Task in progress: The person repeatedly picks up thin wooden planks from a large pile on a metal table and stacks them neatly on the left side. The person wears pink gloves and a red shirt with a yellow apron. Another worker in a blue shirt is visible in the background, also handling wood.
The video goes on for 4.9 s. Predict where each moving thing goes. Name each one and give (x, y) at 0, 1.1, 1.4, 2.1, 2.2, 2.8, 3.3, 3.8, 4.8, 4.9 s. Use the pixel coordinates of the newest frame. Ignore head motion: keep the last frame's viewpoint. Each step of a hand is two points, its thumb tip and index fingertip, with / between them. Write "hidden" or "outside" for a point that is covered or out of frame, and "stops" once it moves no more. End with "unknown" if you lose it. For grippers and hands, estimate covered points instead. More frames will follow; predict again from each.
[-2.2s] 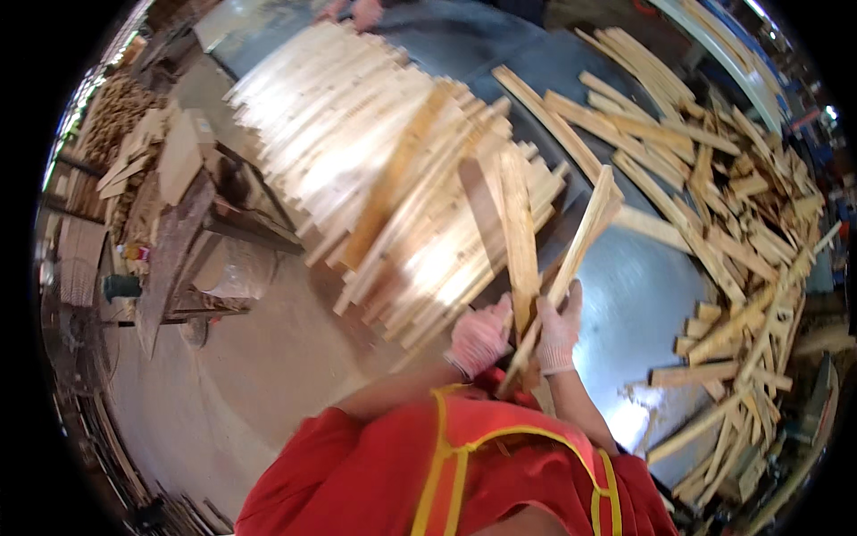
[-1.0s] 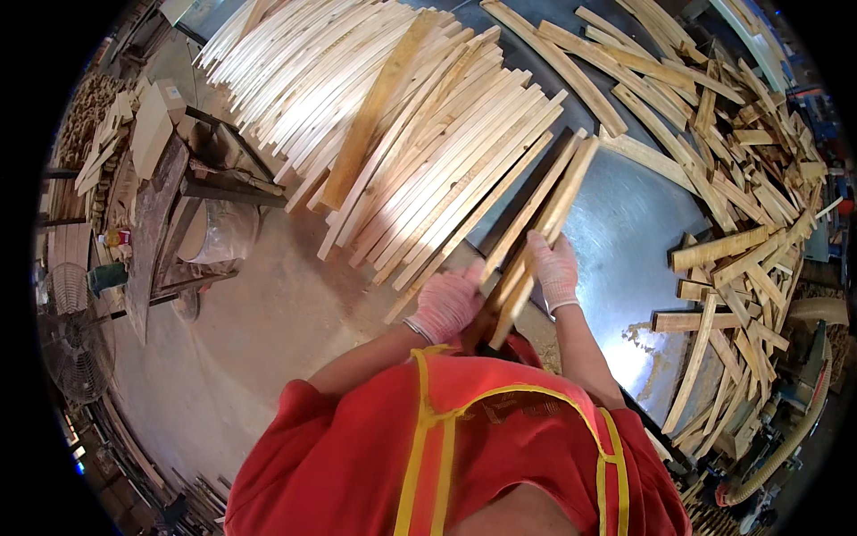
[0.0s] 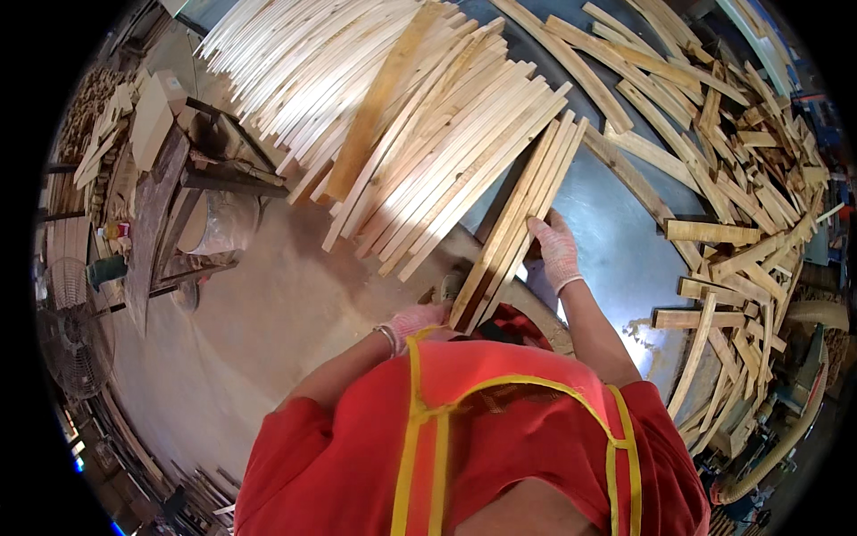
bundle of thin wooden planks: (522, 221) (512, 157) (499, 170) (497, 173) (497, 173) hidden hidden hidden hidden hidden
row of stacked wooden planks: (375, 114) (375, 114) (375, 114) (375, 114) (375, 114) (375, 114) (351, 64) (385, 92) (388, 108) (390, 101)
few thin wooden planks: hidden (406, 129) (448, 65) (356, 82) (356, 82) (356, 82) (356, 82) hidden hidden hidden
thin wooden plank: hidden hidden hidden (293, 63) (293, 63) (293, 48) (309, 53) (338, 64) hidden hidden
thin wooden plank: hidden hidden hidden hidden hidden hidden hidden (426, 101) (389, 45) (358, 38)
left hand: (464, 334)/(450, 296) (478, 259)/(456, 222) (400, 151)/(376, 92) (265, 128)/(264, 133) (269, 120)/(278, 122) (258, 71)/(260, 80) (257, 120)/(256, 123) (348, 202)/(348, 177) (400, 56)/(380, 56) (368, 73)/(352, 66)
right hand: (529, 219)/(531, 208) (503, 194)/(504, 185) (499, 172)/(530, 166) (508, 175)/(549, 171) (515, 180)/(556, 177) (503, 178)/(546, 174) (495, 183)/(542, 181) (534, 142)/(559, 127) (465, 193)/(490, 185) (462, 186)/(488, 181)

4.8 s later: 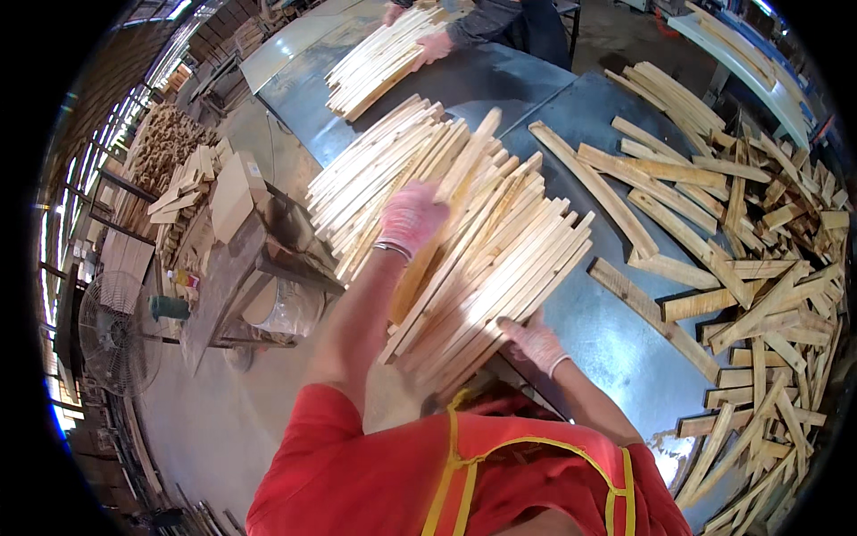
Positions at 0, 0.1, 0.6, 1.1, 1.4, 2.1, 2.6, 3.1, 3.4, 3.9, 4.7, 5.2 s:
row of stacked wooden planks: (449, 241) (452, 235) (433, 208) (397, 173) (389, 177) (395, 173) stops
thin wooden plank: (449, 188) (424, 175) (412, 162) hidden hidden hidden hidden hidden hidden hidden hidden hidden
long wooden plank: (596, 185) (596, 185) (596, 185) (596, 185) (585, 168) (461, 223) hidden hidden hidden hidden hidden hidden
bundle of pale wooden planks: hidden hidden hidden hidden hidden (424, 197) (439, 206) (466, 208) (493, 124) (431, 193) (454, 187) (429, 177)
thin wooden plank: hidden hidden hidden hidden hidden hidden hidden hidden hidden hidden (455, 195) (436, 173)
pair of wooden planks: hidden hidden hidden hidden hidden hidden hidden hidden hidden (634, 230) (621, 220) (616, 303)
left hand: (456, 202)/(441, 199) (432, 211)/(419, 201) (386, 210)/(375, 180) (384, 214)/(381, 180) (369, 199)/(371, 172) (352, 239)/(351, 218) (374, 290)/(379, 286) (454, 218)/(446, 209) (471, 148)/(470, 128) (419, 206)/(434, 182) (436, 252)/(450, 226) (411, 217)/(418, 183)
right hand: (509, 323)/(534, 314) (507, 317)/(532, 310) (480, 274)/(510, 282) (436, 210)/(456, 218) (605, 209)/(625, 183) (413, 257)/(444, 251) (430, 226)/(454, 236) (465, 217)/(484, 221) (476, 150)/(516, 141) (450, 210)/(474, 186) (612, 250)/(638, 236) (625, 318)/(656, 308)

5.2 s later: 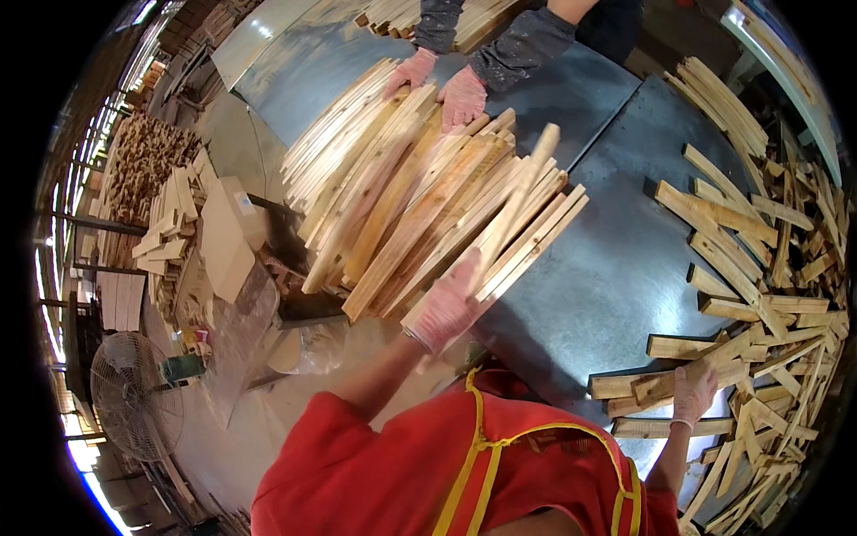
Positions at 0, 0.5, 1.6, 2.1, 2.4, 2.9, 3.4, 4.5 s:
thin wooden plank: (495, 234) (385, 168) hidden hidden hidden hidden hidden hidden
pair of wooden planks: (676, 378) (667, 390) (668, 369) (578, 329) (553, 302) (537, 285) (520, 281) hidden
thin wooden plank: hidden hidden (558, 265) (516, 262) hidden hidden hidden hidden
brownish wooden plank: (669, 427) (669, 427) (669, 427) (669, 427) (669, 427) (651, 423) (648, 404) hidden
left hand: (468, 294)/(474, 251) (354, 207)/(350, 179) (519, 307)/(521, 274) (517, 332)/(521, 290) (495, 329)/(506, 284) (477, 312)/(490, 281) (463, 300)/(473, 266) (518, 321)/(541, 288)
right hand: (674, 372)/(700, 361) (661, 382)/(680, 374) (682, 357)/(694, 370) (556, 311)/(574, 296) (602, 333)/(622, 316) (685, 425)/(701, 435) (656, 399)/(681, 394) (677, 454)/(682, 458)

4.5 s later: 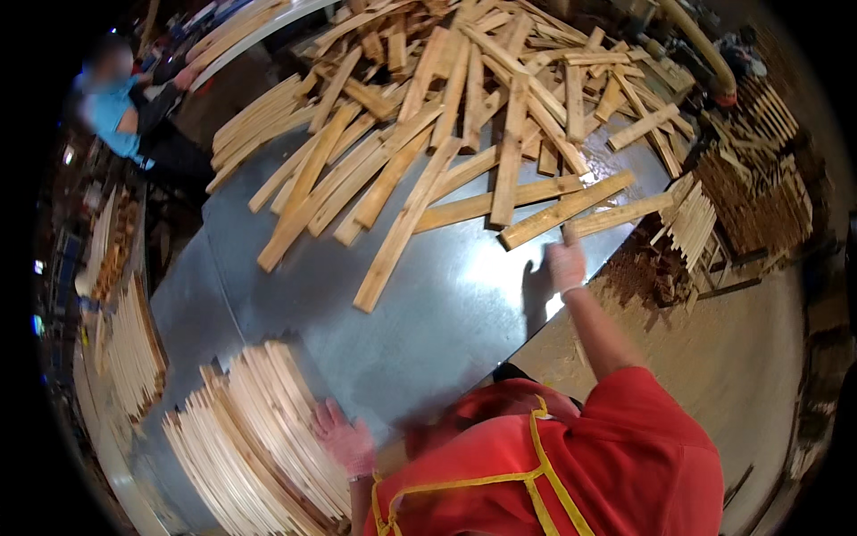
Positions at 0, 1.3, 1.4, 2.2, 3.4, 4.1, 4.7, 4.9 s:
thin wooden plank: (619, 216) (373, 339) (365, 347) (332, 409) hidden hidden hidden hidden
flat wooden plank: hidden (466, 216) (466, 216) (387, 30) hidden hidden hidden hidden
pair of wooden planks: hidden (448, 170) (448, 170) (448, 170) (353, 365) (321, 428) hidden hidden
flat wooden plank: hidden hidden hidden (424, 203) (382, 300) (346, 382) hidden hidden
wide pale wooden plank: hidden (303, 252) (303, 252) (303, 252) (303, 252) (303, 252) (349, 260) outside
left hand: (357, 421)/(327, 398) (421, 396)/(402, 390) (412, 407)/(392, 400) (395, 382)/(366, 374) (384, 378)/(346, 379) (376, 436)/(353, 416) (395, 379)/(367, 352) (430, 361)/(408, 339)
right hand: (554, 245)/(566, 233) (424, 327)/(426, 290) (435, 312)/(439, 274) (411, 81)/(425, 57) (416, 351)/(406, 312) (381, 410)/(373, 377) (401, 355)/(381, 343) (408, 90)/(416, 69)

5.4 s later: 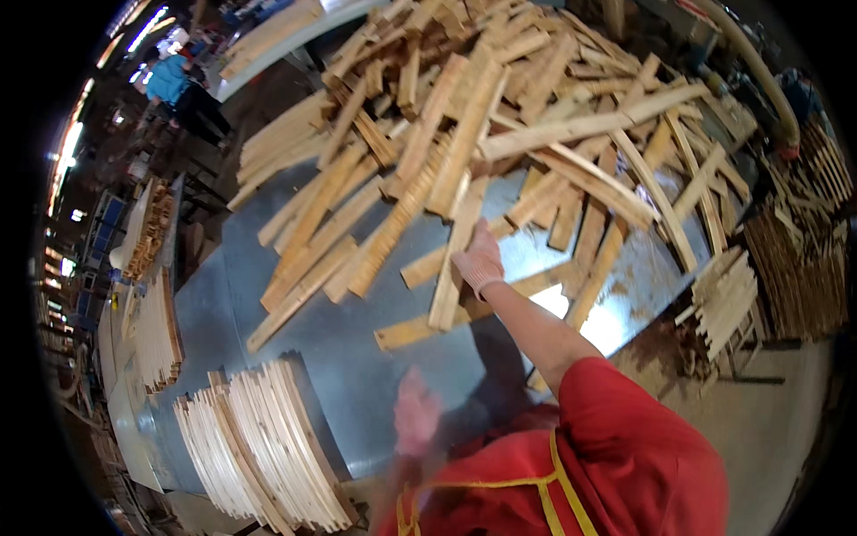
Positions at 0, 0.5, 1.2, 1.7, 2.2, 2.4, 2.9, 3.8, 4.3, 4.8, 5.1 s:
wide pale wooden plank: (569, 130) (569, 130) (569, 130) (443, 310) (368, 392) (343, 399) (323, 426) hidden hidden hidden hidden
thin wooden plank: (458, 255) (420, 334) (314, 435) (318, 439) hidden hidden hidden hidden hidden hidden hidden
yellowish wooden plank: (475, 308) (475, 308) (422, 368) (381, 373) (362, 391) (338, 399) hidden hidden hidden hidden hidden
pair of thin wooden planks: hidden hidden hidden hidden hidden hidden hidden (529, 242) (379, 382) (366, 380) (319, 394)
left hand: (438, 396)/(417, 370) (403, 390)/(387, 374) (369, 430)/(338, 414) (439, 403)/(415, 379) (385, 405)/(354, 389) (359, 429)/(331, 413) (372, 403)/(349, 392) (381, 395)/(360, 386) (407, 398)/(375, 372) (375, 416)/(354, 400) (347, 428)/(326, 413)
right hand: (463, 249)/(481, 222) (415, 419)/(417, 393) (437, 331)/(430, 309) (456, 344)/(468, 322) (398, 447)/(405, 432) (474, 339)/(479, 317) (564, 320)/(582, 287) (527, 244)/(547, 212) (413, 459)/(407, 432) (565, 298)/(577, 281) (624, 257)/(634, 230)

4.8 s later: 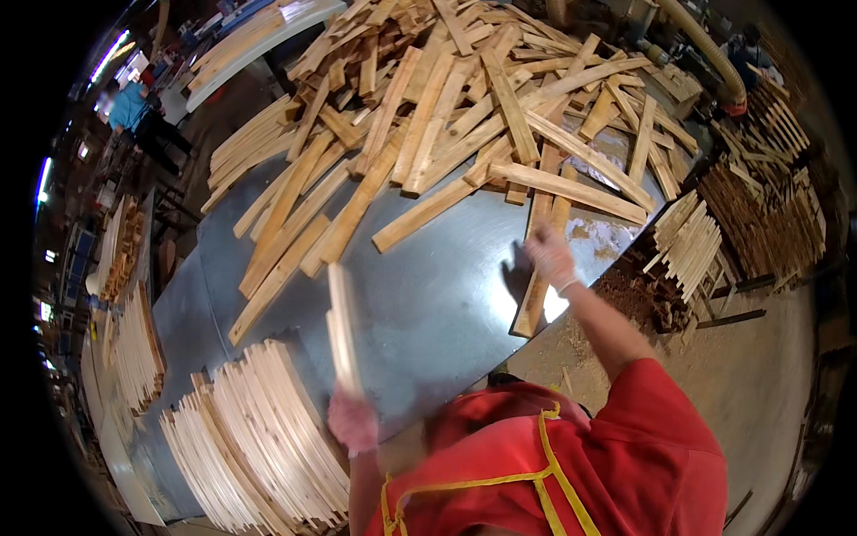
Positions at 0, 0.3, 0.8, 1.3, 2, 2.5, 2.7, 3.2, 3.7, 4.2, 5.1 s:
pair of thin wooden planks: (345, 355) (301, 379) (310, 399) (314, 426) hidden hidden hidden hidden hidden hidden hidden
thin wooden plank: (569, 192) (567, 192) (539, 223) (329, 382) (320, 403) (334, 412) (334, 412) hidden hidden hidden hidden
yellowish wooden plank: (545, 255) (545, 255) (545, 255) (422, 313) (316, 407) hidden hidden hidden hidden hidden hidden
flat wooden plank: (428, 210) (428, 210) (428, 210) (428, 210) (330, 286) (355, 374) (343, 396) (343, 394) (343, 394) hidden hidden
wide wooden plank: hidden hidden hidden hidden (293, 456) (304, 435) (298, 444) (283, 445) (280, 453) stops
thin wooden plank: hidden hidden hidden hidden hidden (439, 295) (439, 295) (473, 265) (413, 360) (316, 462) hidden
wide wooden plank: hidden hidden hidden hidden hidden hidden hidden hidden (310, 482) (310, 482) (235, 455)
left hand: (360, 397)/(337, 383) (334, 416)/(311, 403) (413, 391)/(390, 370) (364, 450)/(332, 444) (363, 456)/(339, 454) (348, 512)/(362, 505) (325, 514)/(337, 507) (325, 523)/(323, 513) (376, 519)/(372, 520) (392, 492)/(408, 470) (367, 475)/(350, 447)
right hand: (522, 245)/(531, 231) (573, 206)/(578, 181) (542, 245)/(560, 218) (442, 340)/(434, 308) (366, 270)/(352, 240) (360, 368)/(360, 357) (362, 400)/(357, 387) (465, 266)/(481, 230) (462, 349)/(459, 325) (388, 435)/(377, 408) (371, 465)/(351, 449)

